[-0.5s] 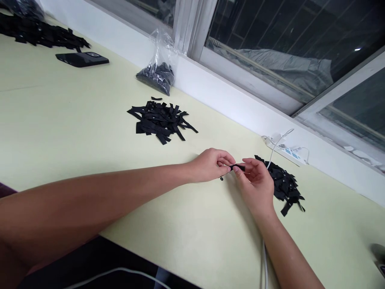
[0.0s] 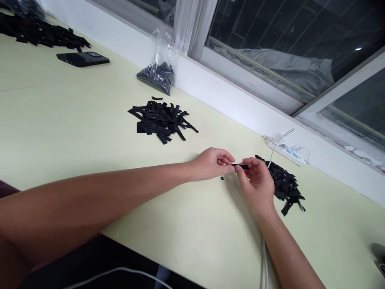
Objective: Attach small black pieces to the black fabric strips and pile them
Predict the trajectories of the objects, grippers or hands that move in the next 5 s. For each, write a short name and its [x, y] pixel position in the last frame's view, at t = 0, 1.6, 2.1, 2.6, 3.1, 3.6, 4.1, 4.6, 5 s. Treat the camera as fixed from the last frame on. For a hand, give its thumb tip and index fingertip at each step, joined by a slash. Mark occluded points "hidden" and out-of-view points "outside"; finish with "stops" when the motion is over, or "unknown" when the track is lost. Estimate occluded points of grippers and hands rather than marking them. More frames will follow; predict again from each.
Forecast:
black fabric strip: [241, 167] [234, 158] [234, 162] [236, 159] [232, 153] [232, 153] [232, 157] stops
left hand: [236, 170]/[235, 165] [231, 160]/[228, 161] [230, 160]/[227, 162] [232, 161]/[228, 162] [229, 154]/[226, 156] [229, 155]/[227, 156] [228, 158]/[227, 160] stops

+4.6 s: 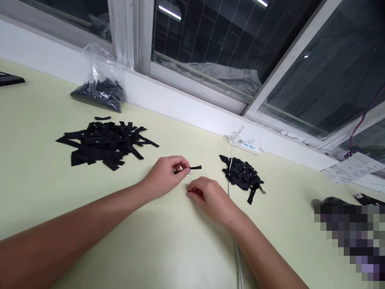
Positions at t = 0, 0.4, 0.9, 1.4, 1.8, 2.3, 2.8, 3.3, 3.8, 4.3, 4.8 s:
black fabric strip: [194, 168] [194, 168] [199, 184] [194, 181] [195, 181] [193, 177] [192, 175] [192, 176] [191, 177] [195, 175] [200, 176]
small black ring: [187, 191] [189, 190] [203, 172] [195, 180] hidden hidden hidden hidden hidden hidden hidden
left hand: [190, 170]/[189, 172] [190, 170]/[190, 173] [194, 182]/[195, 186] [192, 181]/[193, 184] [193, 179]/[193, 182] [192, 177]/[193, 179] [193, 176]/[193, 178] [196, 178]/[193, 177] [195, 179]/[192, 179] [195, 175]/[194, 175] [198, 178]/[196, 176]
right hand: [193, 193]/[189, 196] [196, 195]/[194, 200] [204, 172]/[205, 171] [195, 181]/[196, 179] [195, 182]/[196, 178] [192, 183]/[195, 176] [192, 178]/[195, 176] [193, 179]/[196, 175] [192, 180]/[196, 176] [198, 174]/[200, 172] [202, 173]/[206, 167]

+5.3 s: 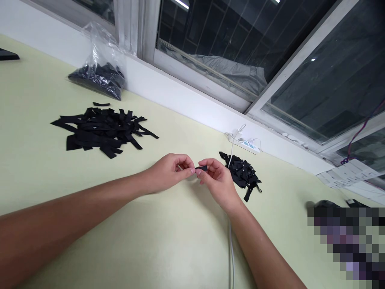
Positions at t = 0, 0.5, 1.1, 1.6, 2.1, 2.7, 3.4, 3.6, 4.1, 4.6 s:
black fabric strip: [202, 169] [200, 169] [202, 169] [206, 167] [204, 168] [204, 168] [245, 165] hidden hidden hidden
left hand: [197, 171]/[194, 174] [196, 167]/[193, 163] [190, 157]/[167, 163] [183, 162]/[184, 159] [187, 158]/[185, 156] [185, 157]/[185, 155] [182, 157]/[180, 158] [184, 156]/[182, 157] [180, 158]/[178, 159] [151, 131]/[154, 131]
right hand: [196, 171]/[199, 165] [202, 165]/[207, 158] [206, 164]/[208, 158] [209, 162]/[212, 157] [208, 163]/[210, 158] [207, 163]/[210, 158] [245, 162]/[249, 159] [249, 164]/[254, 162] [257, 158]/[260, 157] [227, 160]/[229, 157]

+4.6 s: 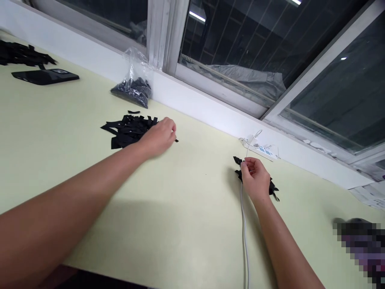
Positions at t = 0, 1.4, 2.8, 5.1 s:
black fabric strip: [175, 139] [209, 168] [208, 161] [204, 168]
left hand: [174, 134]/[176, 134] [211, 171]/[210, 169] [212, 169]/[210, 170] [205, 171]/[203, 171]
right hand: [243, 163]/[244, 160] [211, 174]/[205, 171] [210, 169]/[204, 168] [358, 255]/[372, 262]

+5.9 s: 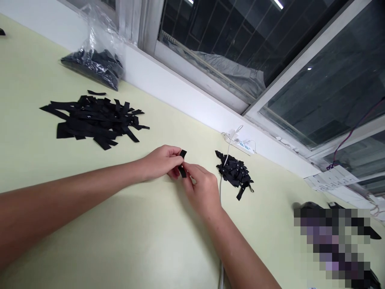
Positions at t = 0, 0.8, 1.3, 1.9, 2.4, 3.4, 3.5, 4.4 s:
black fabric strip: [182, 164] [188, 158] [187, 164] [187, 162] [185, 162] [195, 160] [194, 160] [200, 158]
left hand: [183, 165]/[182, 166] [187, 165]/[183, 165] [183, 167]/[184, 166] [183, 163]/[182, 163] [183, 161]/[181, 161] [187, 157]/[182, 158] [187, 157]/[183, 158] [189, 162]/[189, 163]
right hand: [188, 173]/[179, 167] [190, 166]/[183, 162] [186, 170]/[177, 166] [183, 166]/[176, 161] [183, 166]/[177, 160] [196, 158]/[191, 163] [195, 159]/[190, 164] [199, 157]/[199, 159]

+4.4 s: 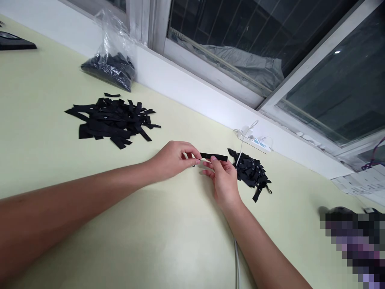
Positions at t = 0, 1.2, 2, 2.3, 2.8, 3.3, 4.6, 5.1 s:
black fabric strip: [213, 157] [207, 160] [204, 165] [203, 165] [203, 160] [198, 149] [204, 175] [199, 172]
left hand: [201, 161]/[201, 162] [199, 160]/[198, 162] [198, 162]/[194, 164] [198, 162]/[195, 163] [197, 158]/[193, 159] [193, 149]/[190, 150] [200, 168]/[201, 173] [198, 166]/[197, 169]
right hand: [212, 155]/[212, 158] [204, 160]/[203, 160] [317, 220]/[330, 218] [334, 245]/[348, 247] [304, 236]/[307, 229] [198, 165]/[194, 166] [207, 166]/[201, 165] [205, 168]/[203, 162]

